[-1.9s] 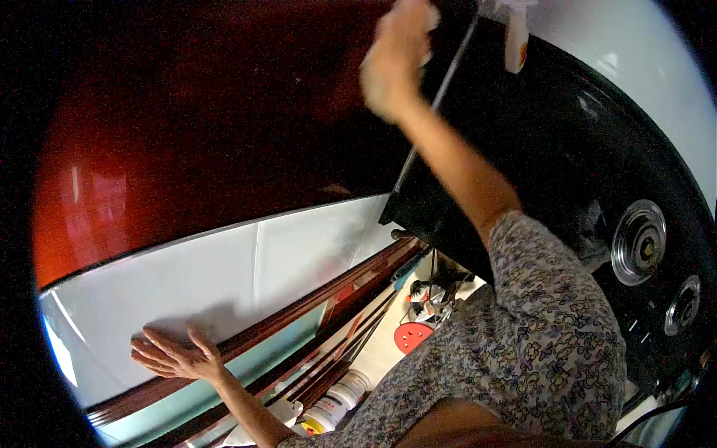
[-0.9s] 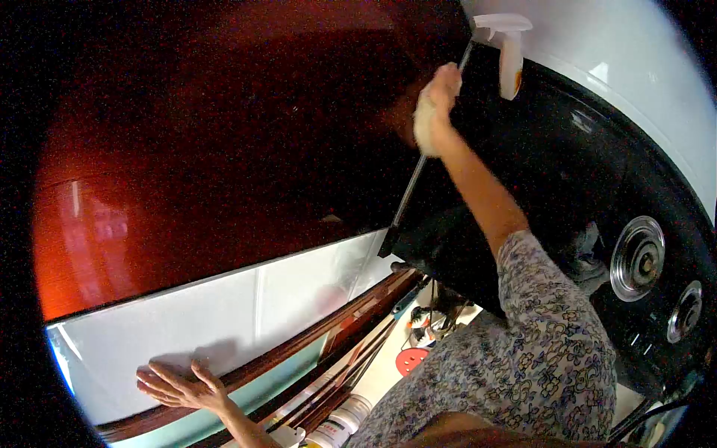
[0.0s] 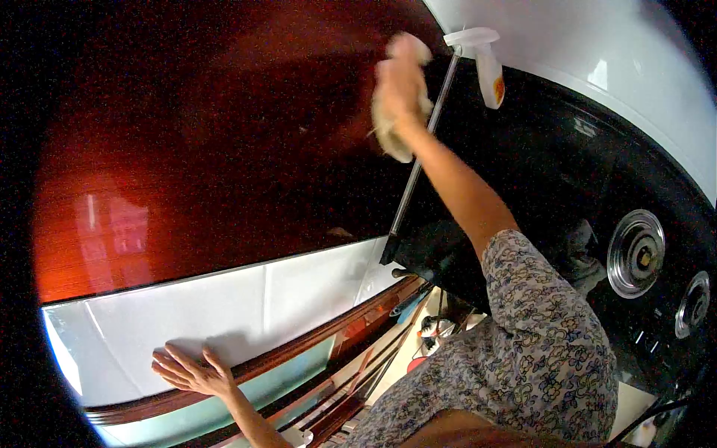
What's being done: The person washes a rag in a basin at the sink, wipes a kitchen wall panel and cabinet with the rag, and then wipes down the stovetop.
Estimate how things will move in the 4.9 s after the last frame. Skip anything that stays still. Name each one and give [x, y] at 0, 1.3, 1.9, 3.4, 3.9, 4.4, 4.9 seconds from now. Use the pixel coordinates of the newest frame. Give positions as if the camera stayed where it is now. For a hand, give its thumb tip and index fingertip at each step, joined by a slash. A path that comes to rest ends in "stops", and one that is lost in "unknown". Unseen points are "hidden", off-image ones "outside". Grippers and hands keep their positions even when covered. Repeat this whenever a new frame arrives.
beige rag: [393, 106] [220, 63] [204, 124] outside outside [205, 121] outside
right hand: [374, 75]/[394, 51] [231, 81]/[229, 58] [207, 172]/[197, 143] [274, 7]/outside [234, 49]/[228, 14] [205, 138]/[189, 106] [210, 46]/[218, 13]

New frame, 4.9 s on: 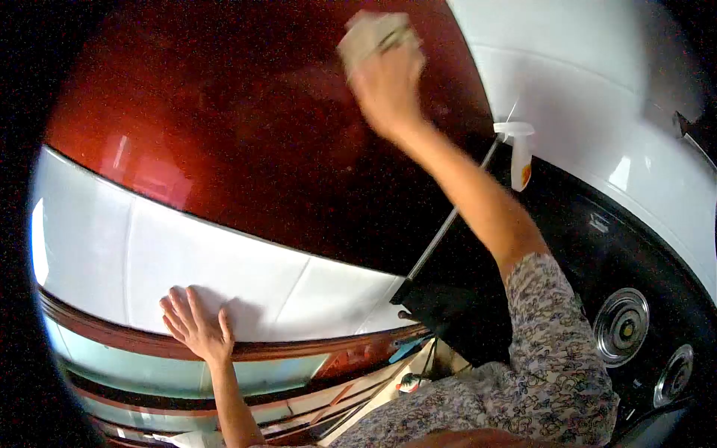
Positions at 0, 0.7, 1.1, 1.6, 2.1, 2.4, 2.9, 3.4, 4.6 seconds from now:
beige rag: [376, 45] [464, 80] [331, 196] [440, 122] outside [441, 59] [240, 182] [422, 231] [451, 221]
right hand: [352, 74]/[363, 51] [434, 82]/[446, 66] [314, 237]/[303, 214] [408, 124]/[422, 104] [226, 8]/outside [410, 76]/[421, 52] [219, 211]/[215, 168] [401, 237]/[415, 221] [429, 229]/[448, 217]

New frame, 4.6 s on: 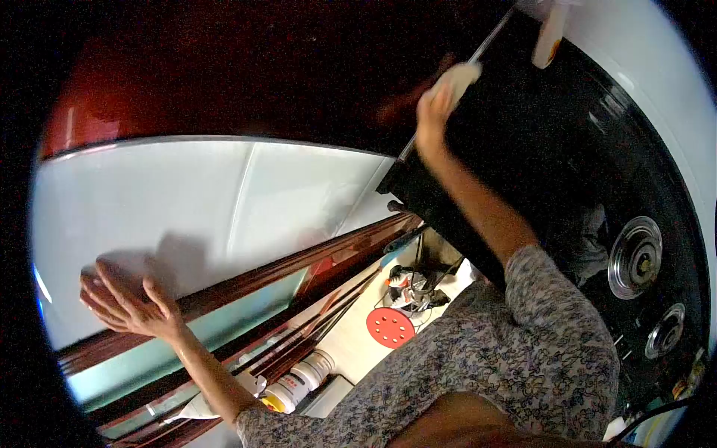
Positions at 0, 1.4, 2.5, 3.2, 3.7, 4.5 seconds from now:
beige rag: [454, 84] [229, 31] [303, 113] [475, 114] [438, 115] [417, 128]
left hand: [144, 278]/[98, 262] [136, 287]/[96, 267] [145, 293]/[103, 272] [148, 277]/[107, 255] [146, 276]/[109, 259] [138, 261]/[105, 253]
right hand: [424, 92]/[448, 79] [213, 26]/outside [278, 141]/[289, 119] [481, 96]/[487, 88] [426, 124]/[425, 107] [409, 143]/[414, 126]

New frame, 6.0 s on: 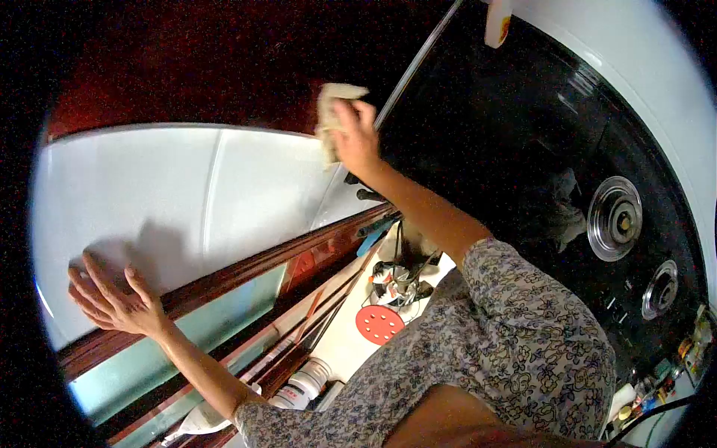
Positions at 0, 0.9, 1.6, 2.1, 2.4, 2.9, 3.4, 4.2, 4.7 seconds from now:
beige rag: [336, 115] [422, 81] [456, 18] [428, 91] outside [433, 16] outside outside [448, 29]
left hand: [125, 266]/[86, 252] [129, 251]/[84, 247] [133, 249]/[86, 247] [131, 247]/[84, 244] [131, 247]/[83, 246] [127, 249]/[80, 248] [127, 248]/[78, 250] [129, 248]/[79, 250] [132, 245]/[79, 249]
right hand: [337, 132]/[339, 105] [411, 99]/[408, 85] [441, 29]/[453, 14] [434, 70]/[430, 59] [381, 20]/outside [423, 16]/[439, 3] outside unknown

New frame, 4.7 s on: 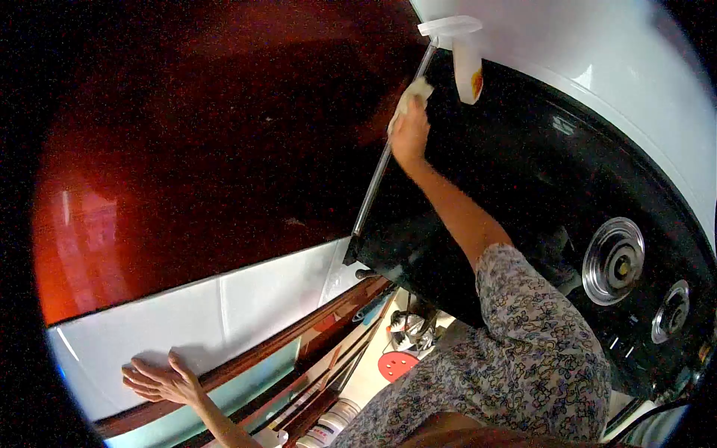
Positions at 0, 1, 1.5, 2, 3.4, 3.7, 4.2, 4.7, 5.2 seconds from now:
beige rag: [412, 99] [312, 198] [400, 147] [105, 238] [277, 230] [378, 243] [92, 267] [446, 303] [477, 405]
left hand: [169, 354]/[129, 358] [167, 360]/[128, 359] [166, 359]/[129, 360] [165, 368]/[129, 363] [357, 408]/[362, 411] [366, 401]/[371, 402] [377, 406]/[386, 407] [361, 392]/[366, 392] [435, 376]/[450, 363]
right hand: [399, 115]/[412, 96] [305, 216]/[309, 185] [397, 144]/[412, 130] [114, 252]/[93, 216] [297, 243]/[281, 244] [374, 234]/[359, 208] [93, 270]/[70, 261] [452, 299]/[445, 284] [484, 405]/[500, 391]

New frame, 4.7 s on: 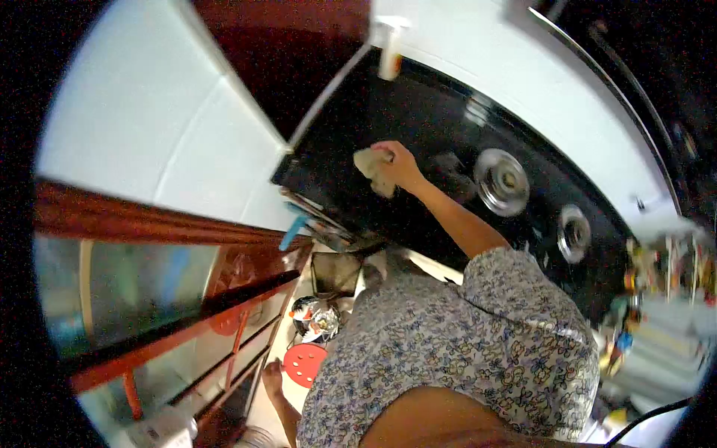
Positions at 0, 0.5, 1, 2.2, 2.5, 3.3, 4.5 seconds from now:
beige rag: [375, 169] [426, 242] [494, 304] [530, 346] [528, 338] [521, 328] [515, 271]
dark gray cloth: [450, 177] [450, 177] hidden [454, 178] [415, 153] [365, 150] [385, 140]
left hand: [277, 361]/[281, 363] [383, 197]/[391, 197] [496, 305]/[498, 291] [455, 168]/[442, 157] [404, 111]/[407, 111] [335, 142]/[328, 134] [453, 239]/[453, 235]
right hand: [380, 164]/[375, 149] [433, 238]/[443, 214] [515, 301]/[518, 287] [546, 353]/[540, 341] [544, 341]/[538, 330] [538, 328]/[530, 318] [527, 266]/[524, 261]

